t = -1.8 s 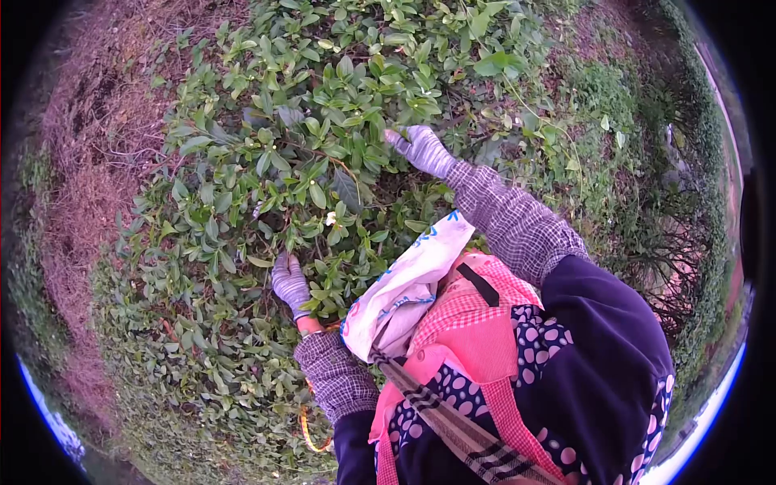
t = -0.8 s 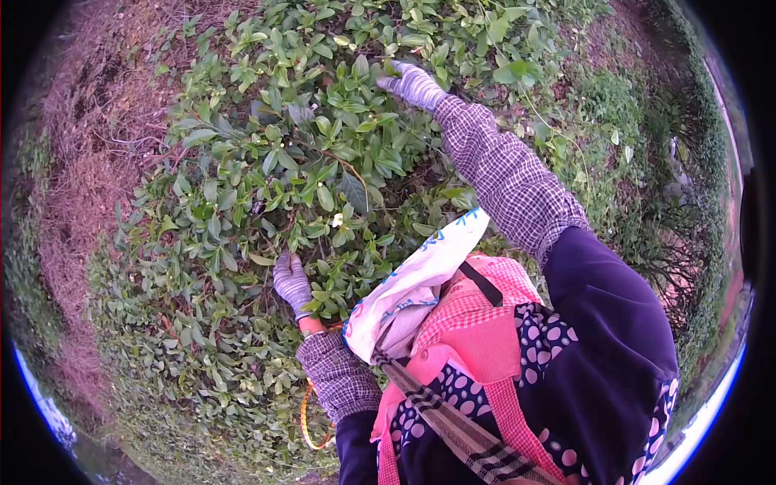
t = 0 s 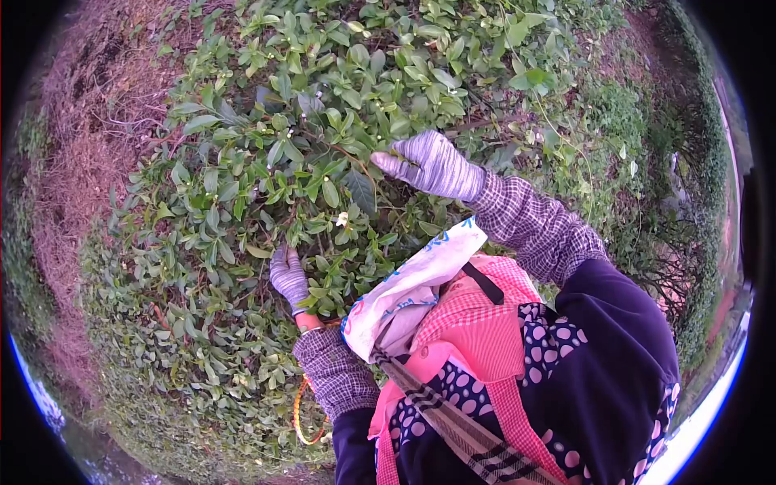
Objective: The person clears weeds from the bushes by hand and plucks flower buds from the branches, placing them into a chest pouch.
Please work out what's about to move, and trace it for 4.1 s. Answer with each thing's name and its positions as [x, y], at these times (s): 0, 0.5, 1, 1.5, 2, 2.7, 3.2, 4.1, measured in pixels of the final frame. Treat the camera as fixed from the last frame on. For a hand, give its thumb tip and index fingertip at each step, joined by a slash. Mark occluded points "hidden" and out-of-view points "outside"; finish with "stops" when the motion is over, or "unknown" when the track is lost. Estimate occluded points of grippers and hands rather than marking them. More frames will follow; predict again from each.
right hand: [380, 149]/[397, 148] [368, 155]/[384, 156] [435, 124]/[437, 105] [398, 169]/[395, 149] [410, 206]/[423, 198] [387, 232]/[389, 219] [435, 128]/[440, 113] outside

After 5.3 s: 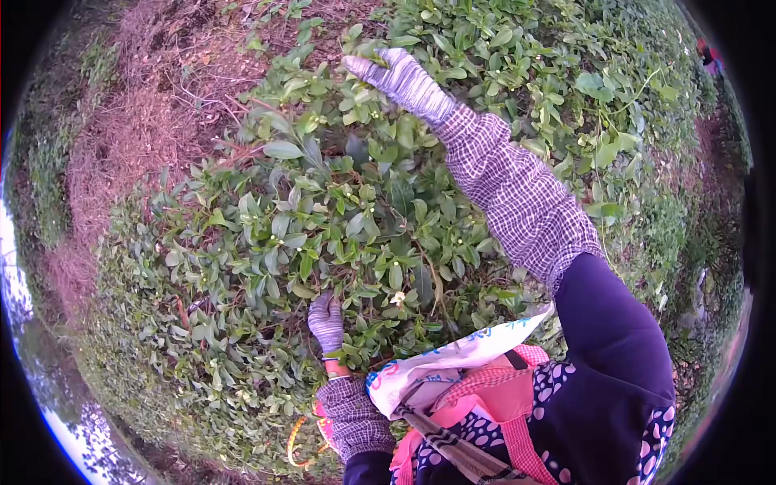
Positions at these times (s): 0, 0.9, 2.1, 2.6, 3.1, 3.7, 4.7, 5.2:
left hand: [334, 300]/[330, 295] [336, 303]/[332, 298] [331, 300]/[328, 292] [332, 298]/[328, 292] [338, 298]/[334, 293] [349, 307]/[334, 290] [333, 399]/[331, 391] [335, 412]/[332, 405]
right hand: [345, 70]/[364, 76] [348, 29]/[361, 17] [485, 63]/[497, 60] [467, 130]/[469, 119] [466, 202]/[472, 186] [410, 225]/[422, 215] [397, 195]/[401, 184] [384, 237]/[405, 219]

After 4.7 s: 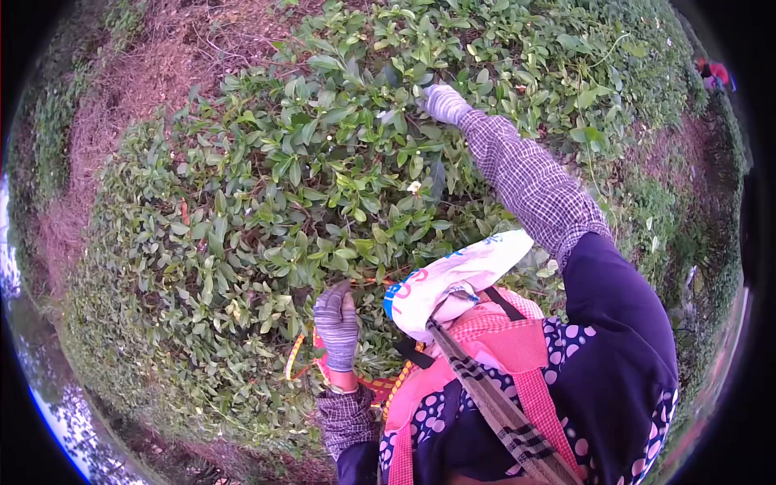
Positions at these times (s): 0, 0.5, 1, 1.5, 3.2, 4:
broad-leaved green vine weed: hidden hidden hidden hidden [550, 135] [669, 298]
left hand: [348, 297]/[346, 285] [346, 319]/[344, 310] [338, 328]/[339, 317] [295, 349]/[296, 336] [490, 360]/[484, 360] [537, 353]/[527, 356]
right hand: [423, 103]/[426, 98] [420, 109]/[433, 111] [399, 182]/[393, 178] [362, 358]/[340, 333] [573, 221]/[581, 219] [693, 346]/[688, 349]

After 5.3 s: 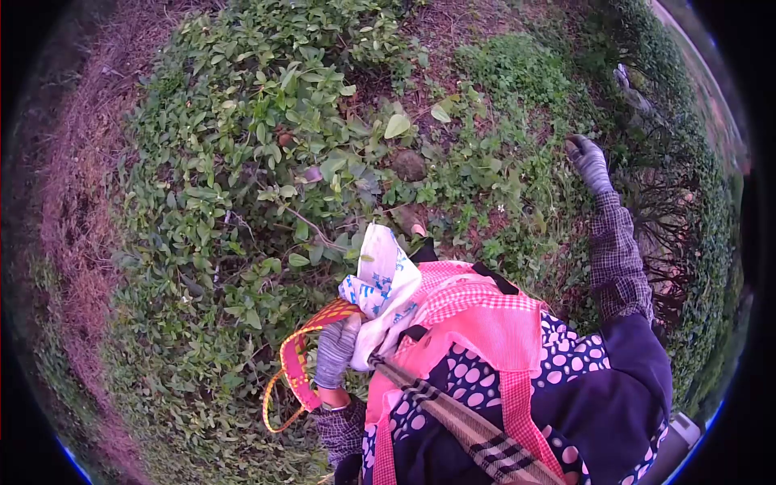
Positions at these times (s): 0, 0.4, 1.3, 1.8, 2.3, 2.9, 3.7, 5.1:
left hand: [348, 319]/[350, 321] [332, 294]/[341, 303] [324, 290]/[340, 300] [337, 302]/[350, 316] [354, 289]/[369, 304] [356, 314]/[372, 317] [378, 332]/[392, 332] [361, 310]/[376, 312]
right hand: [568, 147]/[568, 141] [400, 166]/[397, 147] outside [275, 130]/[285, 124] [498, 141]/[498, 137] [315, 176]/[311, 175] [236, 155]/[231, 150] [332, 161]/[331, 158]

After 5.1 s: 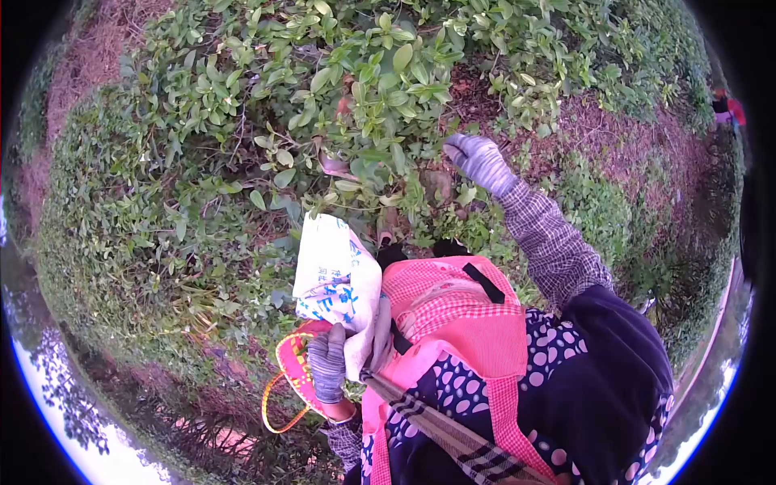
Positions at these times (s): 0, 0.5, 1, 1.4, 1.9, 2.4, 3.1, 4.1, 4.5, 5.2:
left hand: [339, 329]/[349, 338] [337, 334]/[346, 339] [336, 328]/[343, 332] [337, 324]/[340, 331] [345, 310]/[355, 324] [372, 304]/[379, 318] [440, 250]/[434, 253] [494, 115]/[484, 140] [491, 102]/[484, 127] [483, 82]/[476, 107]
right hand: [448, 151]/[449, 143] [386, 113]/[390, 101] [358, 92]/[369, 97] [442, 66]/[449, 53] [507, 56]/[506, 57] [552, 112]/[542, 118] [559, 115]/[556, 110] [539, 44]/[532, 51] [518, 15]/[521, 20] outside

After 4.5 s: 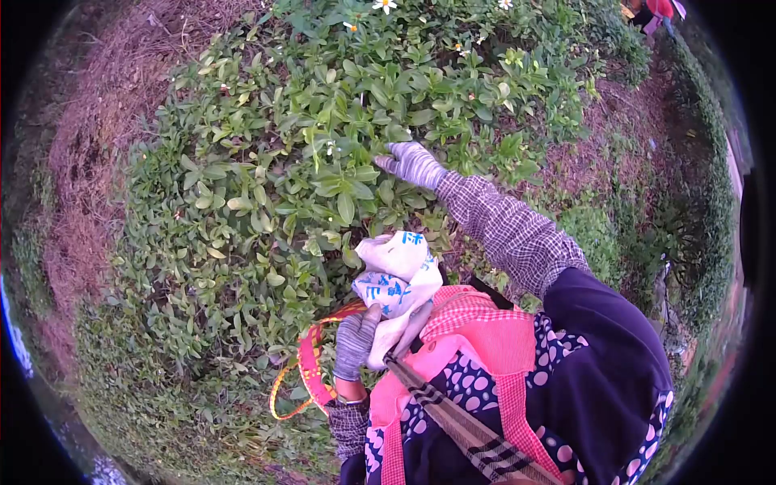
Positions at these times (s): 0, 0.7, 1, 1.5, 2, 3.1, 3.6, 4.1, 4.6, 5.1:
left hand: [374, 307]/[380, 322] [360, 294]/[366, 311] [361, 292]/[369, 307] [359, 288]/[371, 299] [362, 277]/[375, 289] [330, 274]/[340, 275] [319, 297]/[318, 285] [311, 297]/[310, 283] [311, 314]/[302, 300] [308, 296]/[298, 282]
right hand: [379, 161]/[388, 153] [376, 105]/[394, 113] [367, 143]/[363, 131] [343, 114]/[350, 102] [343, 135]/[345, 118] [375, 174]/[378, 168] [358, 210]/[360, 198] [326, 177]/[334, 165] [256, 185]/[249, 161] [198, 247]/[203, 241]

